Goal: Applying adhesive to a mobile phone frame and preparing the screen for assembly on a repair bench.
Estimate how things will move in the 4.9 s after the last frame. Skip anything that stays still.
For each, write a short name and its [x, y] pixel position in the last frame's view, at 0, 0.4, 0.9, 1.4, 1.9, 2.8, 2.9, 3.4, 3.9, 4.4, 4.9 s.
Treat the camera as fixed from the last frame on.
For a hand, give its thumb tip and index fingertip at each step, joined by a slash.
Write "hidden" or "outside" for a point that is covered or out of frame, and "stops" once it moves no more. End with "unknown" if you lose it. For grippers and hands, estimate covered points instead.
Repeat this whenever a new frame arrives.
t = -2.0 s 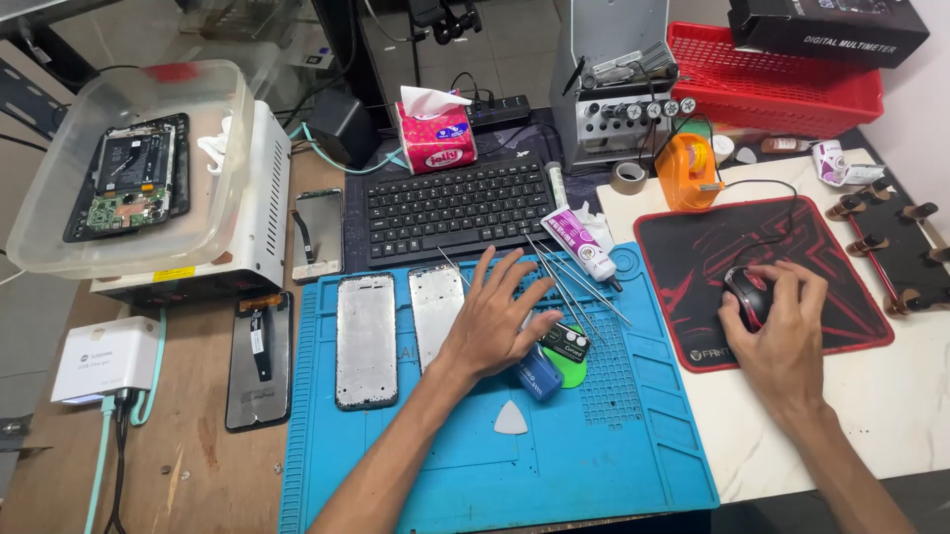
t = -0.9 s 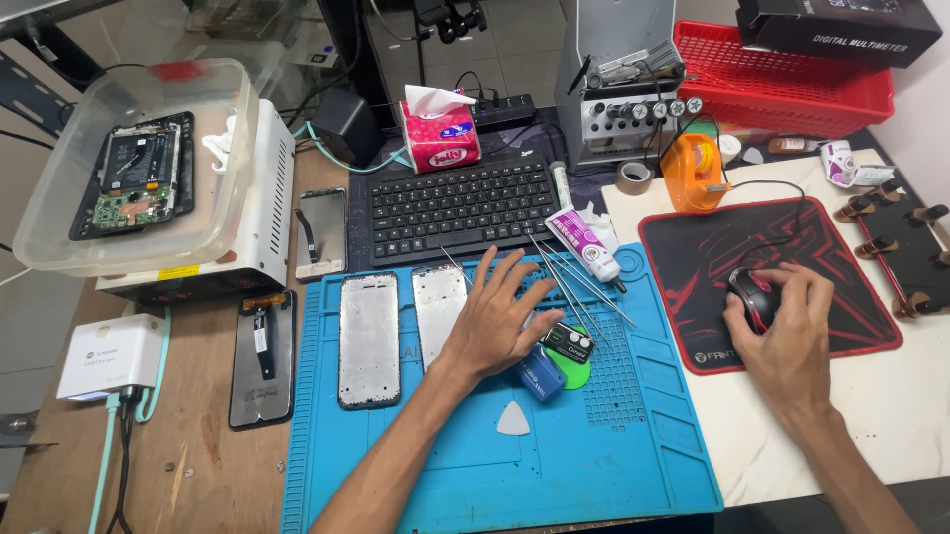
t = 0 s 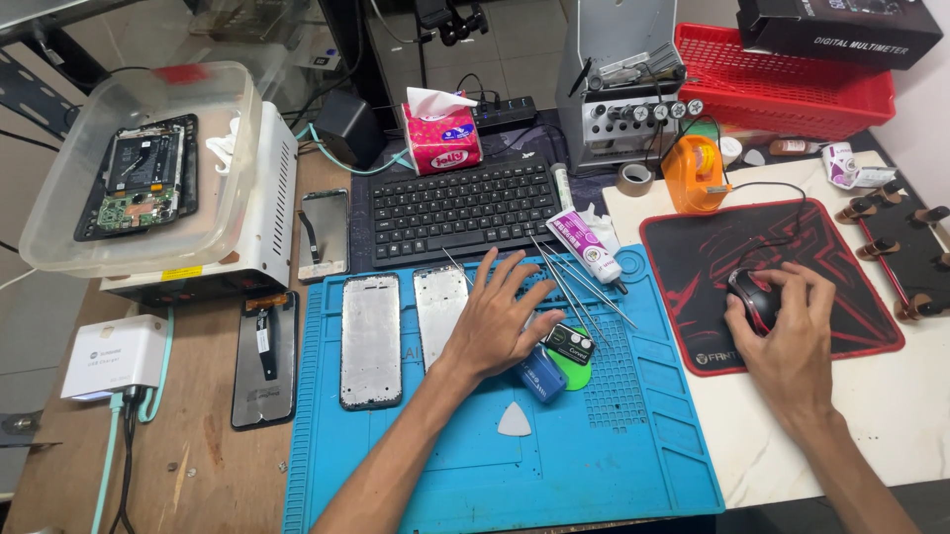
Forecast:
right hand: [734, 302]/[764, 278] [731, 303]/[759, 265] [730, 302]/[747, 271] [732, 301]/[752, 270] [731, 301]/[757, 270] [738, 300]/[748, 269] [737, 300]/[745, 272] [739, 302]/[745, 274] [739, 302]/[745, 273] [739, 302]/[748, 270] [735, 303]/[754, 267]

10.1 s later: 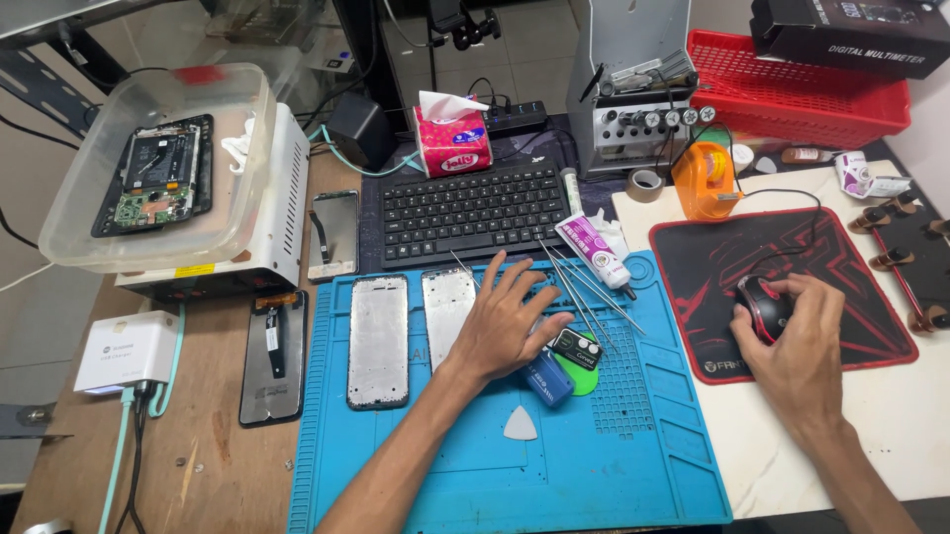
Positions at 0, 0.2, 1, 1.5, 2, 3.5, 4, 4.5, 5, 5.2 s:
right hand: [740, 312]/[780, 288] [741, 313]/[779, 286] [741, 313]/[778, 287] [740, 313]/[771, 284] [664, 311]/[682, 276] [742, 306]/[765, 269] [737, 307]/[747, 281] [738, 306]/[761, 279] [738, 305]/[765, 283] [738, 307]/[756, 275]

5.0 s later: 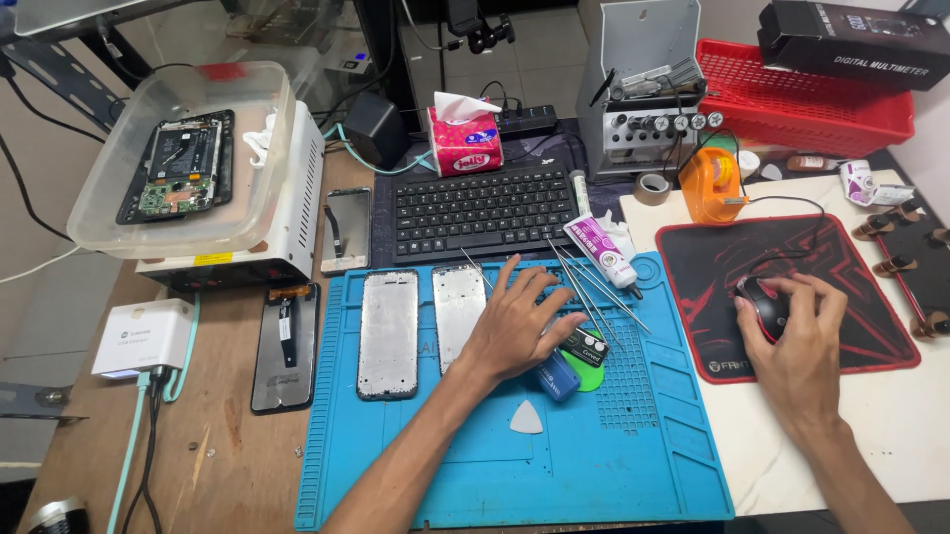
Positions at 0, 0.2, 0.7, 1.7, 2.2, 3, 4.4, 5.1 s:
right hand: [742, 306]/[770, 284] [742, 308]/[761, 276] [743, 312]/[765, 274] [742, 311]/[755, 280] [736, 314]/[749, 282] [737, 314]/[748, 281] [740, 313]/[765, 280] [738, 315]/[751, 284]

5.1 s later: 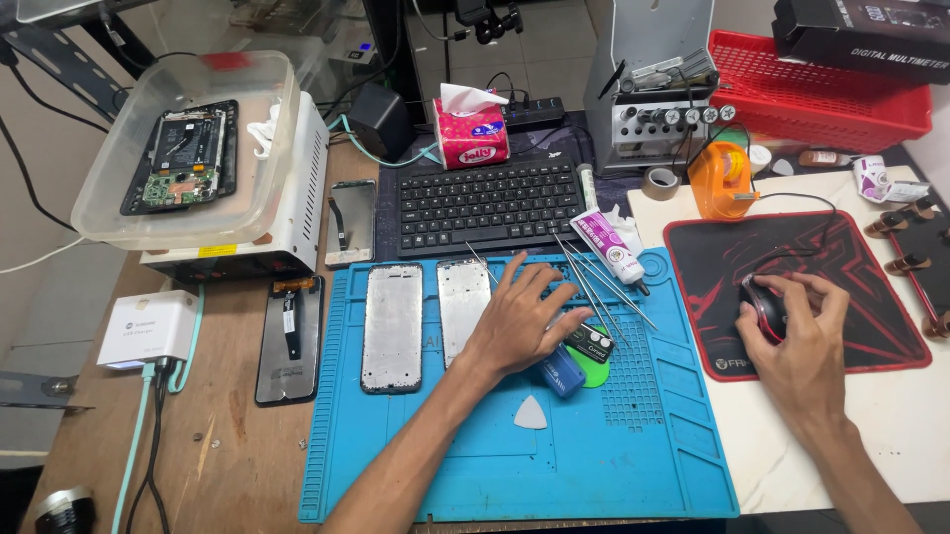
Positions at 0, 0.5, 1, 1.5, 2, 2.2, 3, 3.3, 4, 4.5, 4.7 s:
silver phone frame with black rim: [392, 328] [392, 328] [392, 328] [392, 328] [391, 329] [392, 326] [396, 311] [415, 257] [461, 253] stops
blue rotary glue remover tool with metal rod: [557, 365] [557, 365] [557, 365] [557, 365] [535, 343] [538, 337] [588, 324] [588, 327] [605, 290] stops
left hand: [586, 315]/[572, 295] [586, 314]/[575, 293] [582, 310]/[572, 287] [543, 296]/[538, 280] [428, 301]/[396, 278] [423, 303]/[389, 280] [392, 293]/[356, 241] [415, 228]/[397, 204] [429, 218]/[482, 219] [441, 216]/[491, 227] [444, 218]/[481, 217]
right hand: [746, 312]/[759, 281] [747, 311]/[763, 276] [740, 308]/[769, 276] [550, 340]/[545, 299] [508, 348]/[522, 293] [510, 339]/[526, 290] [564, 268]/[540, 305] [560, 284]/[539, 306] [586, 310]/[586, 265] stops

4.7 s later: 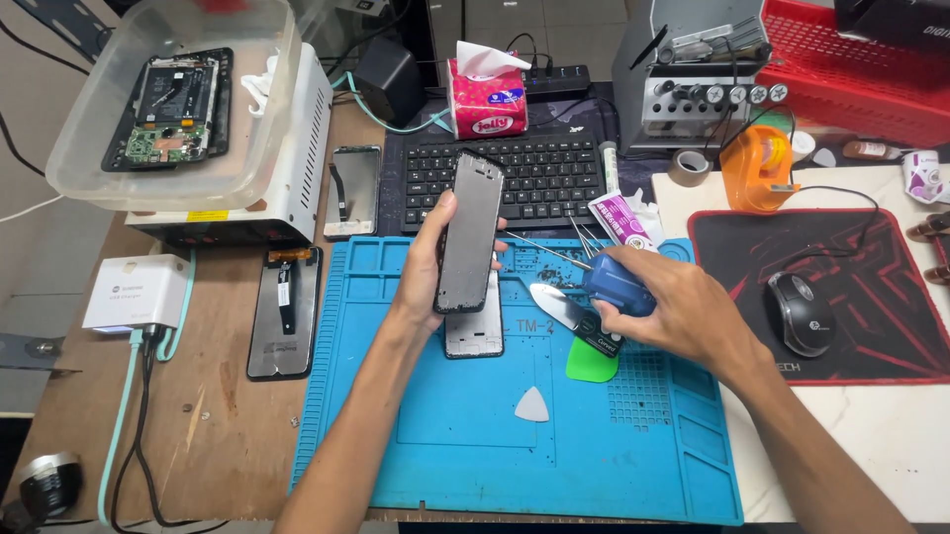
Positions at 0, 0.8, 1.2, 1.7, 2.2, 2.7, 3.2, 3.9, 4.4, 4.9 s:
silver phone frame with black rim: [469, 233] [483, 238] stops
left hand: [454, 196]/[494, 196] [474, 207]/[502, 191] stops

